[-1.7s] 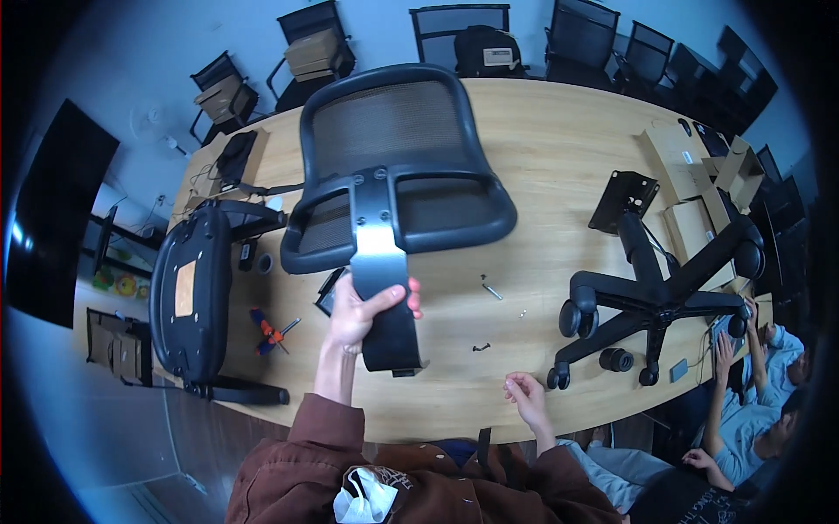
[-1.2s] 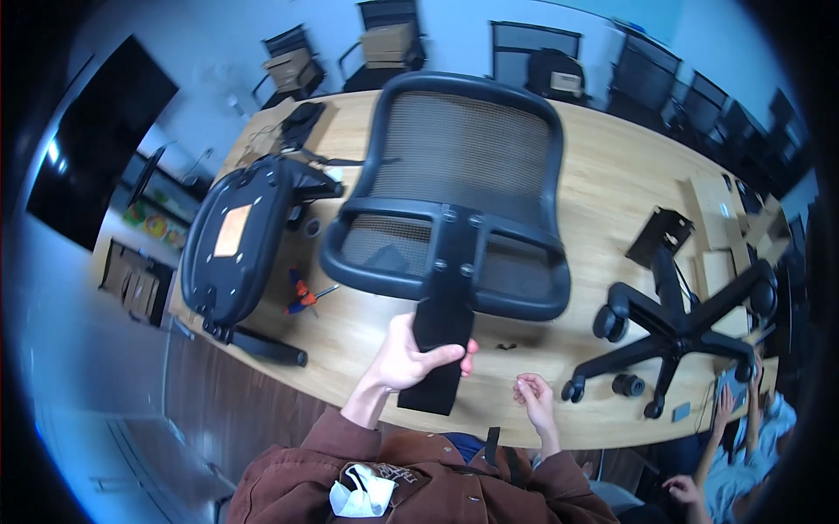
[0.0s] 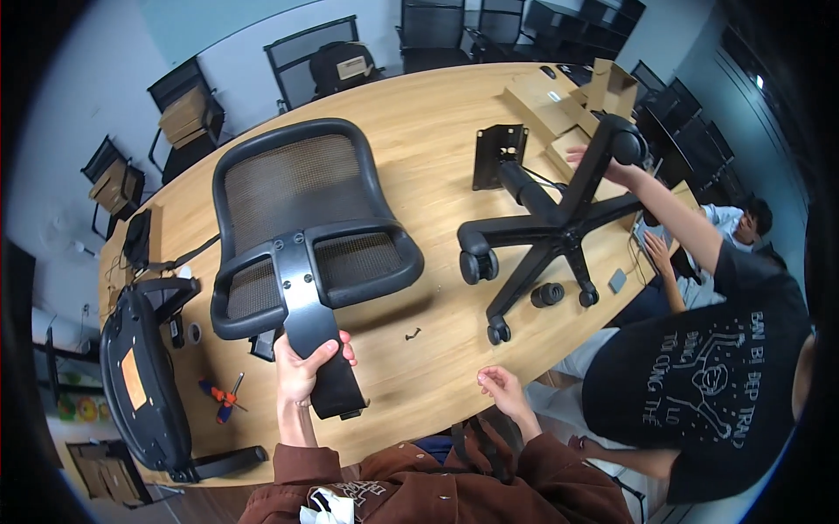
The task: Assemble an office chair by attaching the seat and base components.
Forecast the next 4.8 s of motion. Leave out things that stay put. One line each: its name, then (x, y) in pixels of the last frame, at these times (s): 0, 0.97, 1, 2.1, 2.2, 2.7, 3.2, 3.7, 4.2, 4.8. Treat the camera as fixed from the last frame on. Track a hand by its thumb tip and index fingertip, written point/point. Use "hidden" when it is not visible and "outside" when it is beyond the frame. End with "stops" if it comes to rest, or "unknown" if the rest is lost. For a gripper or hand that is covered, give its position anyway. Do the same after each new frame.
black mesh chair backrest with metal bracket: (302, 242) (276, 196) (271, 189) (429, 39) (441, 39) (473, 50) (470, 56) (463, 72) stops
left hand: (339, 341)/(337, 335) (313, 272)/(315, 267) (310, 259)/(312, 255) (468, 41)/(474, 42) (480, 45)/(486, 46) (508, 61)/(512, 63) (506, 69)/(509, 71) (495, 78)/(499, 80) (503, 78)/(506, 80) (496, 76)/(500, 78)
right hand: (479, 377)/(479, 375) (406, 362)/(382, 380) (400, 356)/(376, 377) (601, 181)/(594, 173) (594, 185)/(589, 177) (561, 168)/(553, 158) (529, 160)/(524, 146) (520, 147)/(522, 126) (514, 150)/(513, 131) (511, 146)/(514, 132)

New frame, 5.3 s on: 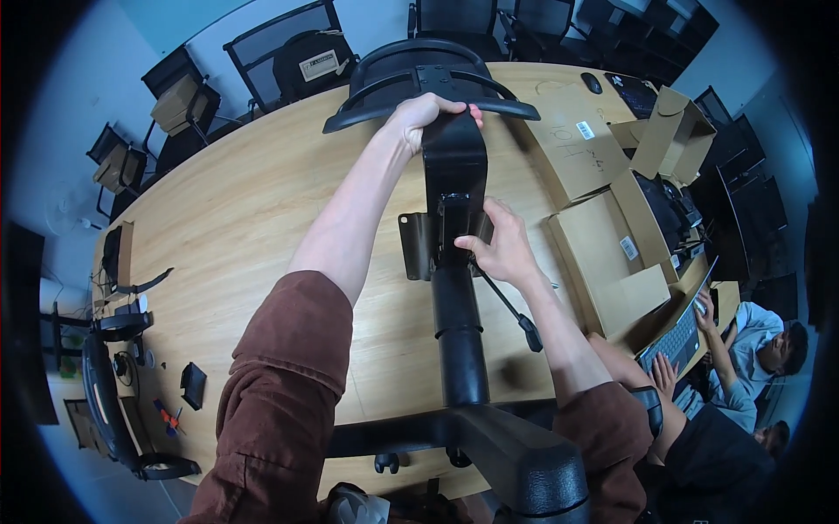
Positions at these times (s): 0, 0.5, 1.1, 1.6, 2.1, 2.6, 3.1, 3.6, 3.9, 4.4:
black mesh chair backrest with metal bracket: (434, 85) (438, 94) (441, 101) (443, 110) stops
silver metal pin: (300, 382) (300, 382) (300, 382) (300, 382) (300, 382) (296, 386) (266, 398) outside (227, 489) (397, 173)
left hand: (463, 105)/(474, 107) (468, 110)/(480, 112) (461, 106)/(474, 115) (396, 118)/(389, 143) (247, 379)/(246, 383) (313, 369)/(305, 378) (288, 385)/(295, 389) outside (238, 410)/(259, 405) (393, 162)/(394, 166)
right hand: (461, 242)/(477, 216) (464, 242)/(478, 208) (464, 236)/(475, 198) (467, 237)/(489, 199) (601, 396)/(614, 362) (382, 450)/(350, 419) outside outside outside (543, 284)/(548, 272)

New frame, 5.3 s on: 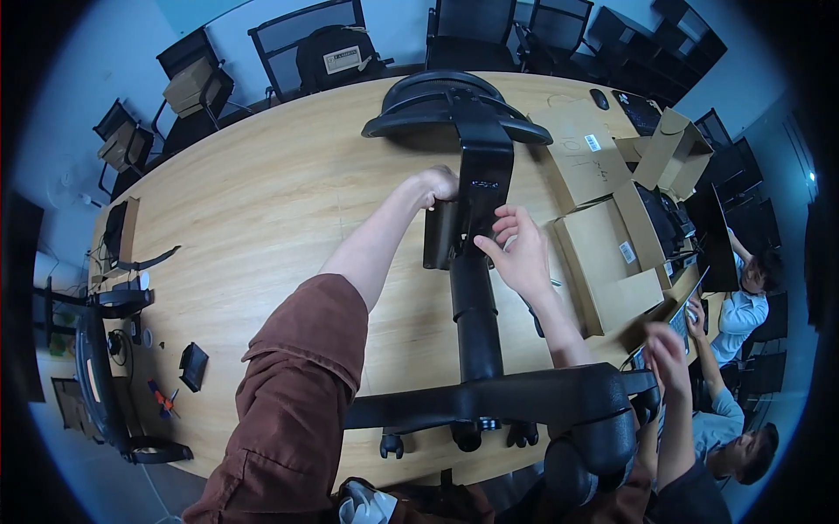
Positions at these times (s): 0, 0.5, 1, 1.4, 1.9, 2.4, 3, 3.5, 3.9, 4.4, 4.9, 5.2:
silver metal pin: hidden hidden hidden hidden (432, 150) (422, 255) (445, 244) (448, 245) (456, 243) (452, 243) (445, 241) (446, 238)
left hand: (468, 195)/(461, 198) (470, 191)/(463, 197) (474, 191)/(466, 198) (476, 190)/(469, 197) (425, 164)/(424, 164) (418, 257)/(420, 258) (445, 245)/(448, 249) (447, 246)/(452, 248) (456, 246)/(459, 249) (448, 246)/(453, 248) stops
right hand: (480, 242)/(500, 215) (477, 242)/(498, 217) (514, 230)/(522, 211) (583, 236)/(589, 224) (556, 255)/(554, 249) (496, 247)/(515, 202) (486, 251)/(505, 200) (485, 243)/(502, 196) (498, 126)/(485, 142) (478, 125)/(479, 131) (490, 119)/(487, 126) (490, 118)/(487, 125)

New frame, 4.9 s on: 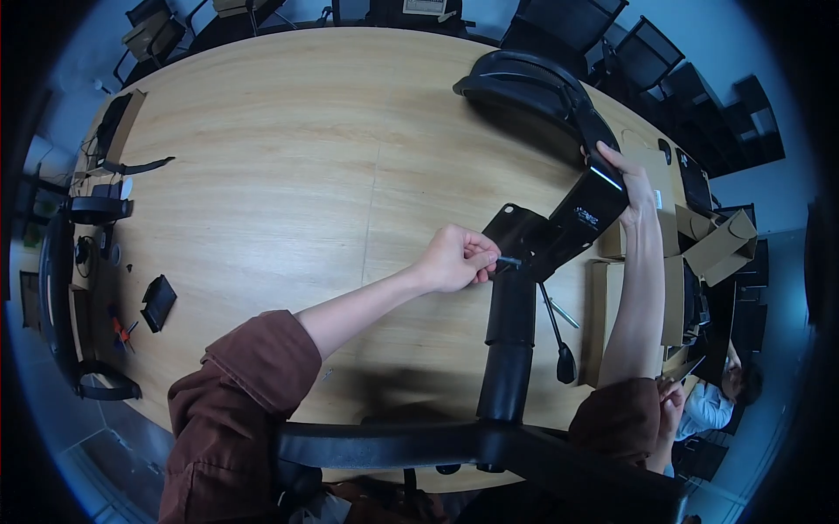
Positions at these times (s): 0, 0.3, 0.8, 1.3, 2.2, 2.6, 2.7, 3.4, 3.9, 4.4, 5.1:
black mesh chair backrest with metal bracket: (557, 107) (556, 106) (552, 103) (554, 95) (567, 75) (574, 77) (575, 77) (570, 78) (574, 82) (571, 80) (574, 92)
silver metal pin: (506, 259) (506, 255) (527, 290) (527, 279) (510, 256) (512, 250) (511, 253) (516, 252) stops
left hand: (492, 256)/(496, 260) (493, 252)/(497, 255) (532, 279)/(512, 283) (527, 273)/(510, 275) (498, 252)/(498, 254) (501, 245)/(502, 249) (500, 247)/(500, 252) (507, 246)/(506, 252) (505, 250)/(502, 258) (514, 245)/(509, 253) (516, 254)/(510, 255)
right hand: (599, 143)/(589, 147) (599, 143)/(589, 146) (610, 107)/(573, 113) (583, 116)/(566, 112) (596, 113)/(578, 105) (602, 114)/(583, 105) (602, 115)/(585, 107) (600, 118)/(583, 111) (604, 119)/(586, 112) (599, 116)/(582, 109) (676, 213)/(675, 186)

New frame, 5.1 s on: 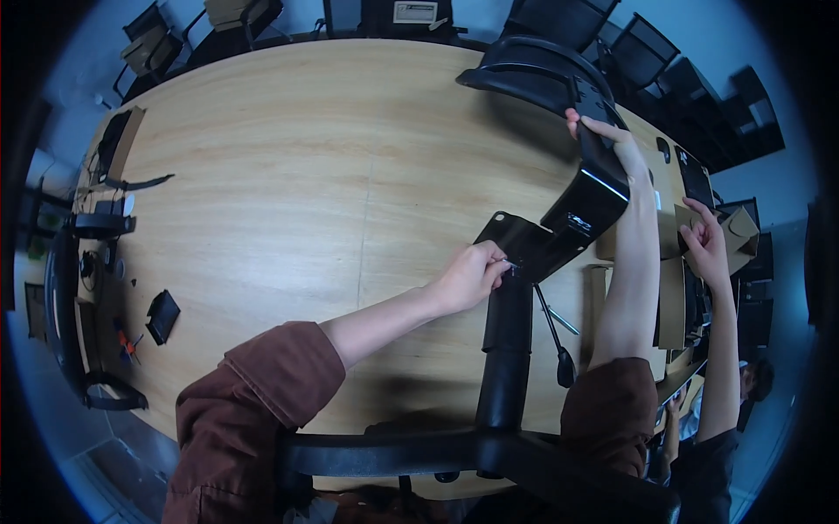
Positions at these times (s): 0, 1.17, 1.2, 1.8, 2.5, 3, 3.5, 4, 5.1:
black mesh chair backrest with metal bracket: (566, 94) (583, 105) (583, 105) (581, 95) (579, 97) (583, 99) (579, 97) (586, 102) (608, 116)
right hand: (673, 214)/(671, 186) (572, 122)/(557, 114) (572, 122)/(557, 113) (571, 117)/(556, 109) (575, 120)/(561, 113) (579, 123)/(566, 119) (573, 120)/(559, 112) (578, 123)/(563, 114) (591, 131)/(578, 123)

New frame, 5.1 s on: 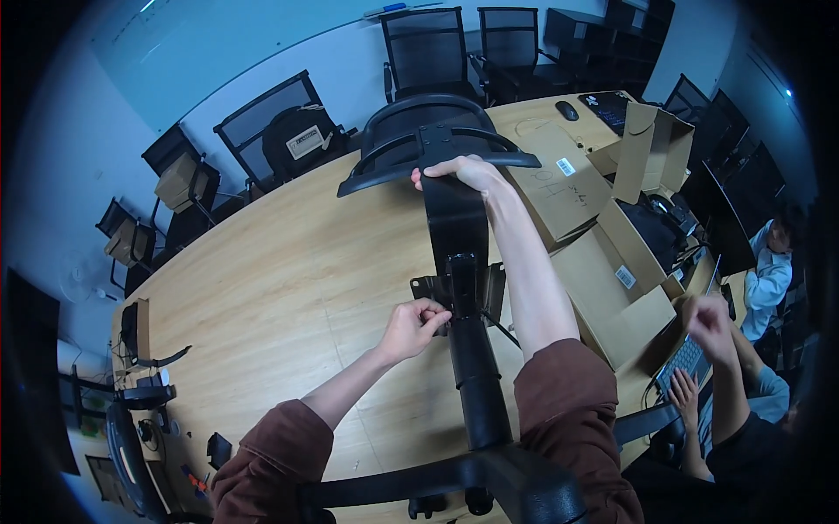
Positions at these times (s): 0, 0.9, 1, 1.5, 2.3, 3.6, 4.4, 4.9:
black mesh chair backrest with metal bracket: (438, 149) (421, 150) (422, 149) (418, 147) (407, 149) (416, 176) (389, 225) (389, 225)
left hand: (447, 315)/(442, 314) (458, 323)/(427, 292) (466, 322)/(424, 280) (467, 312)/(424, 274) (453, 318)/(446, 285) (376, 323)/(374, 319) (284, 486)/(292, 491) (335, 510)/(327, 508)
right hand: (430, 174)/(420, 174) (433, 175)/(424, 178) (433, 175)/(424, 176) (430, 174)/(418, 174) (432, 172)/(421, 171) (437, 186)/(442, 187) (575, 479)/(581, 445) (468, 519)/(478, 512)

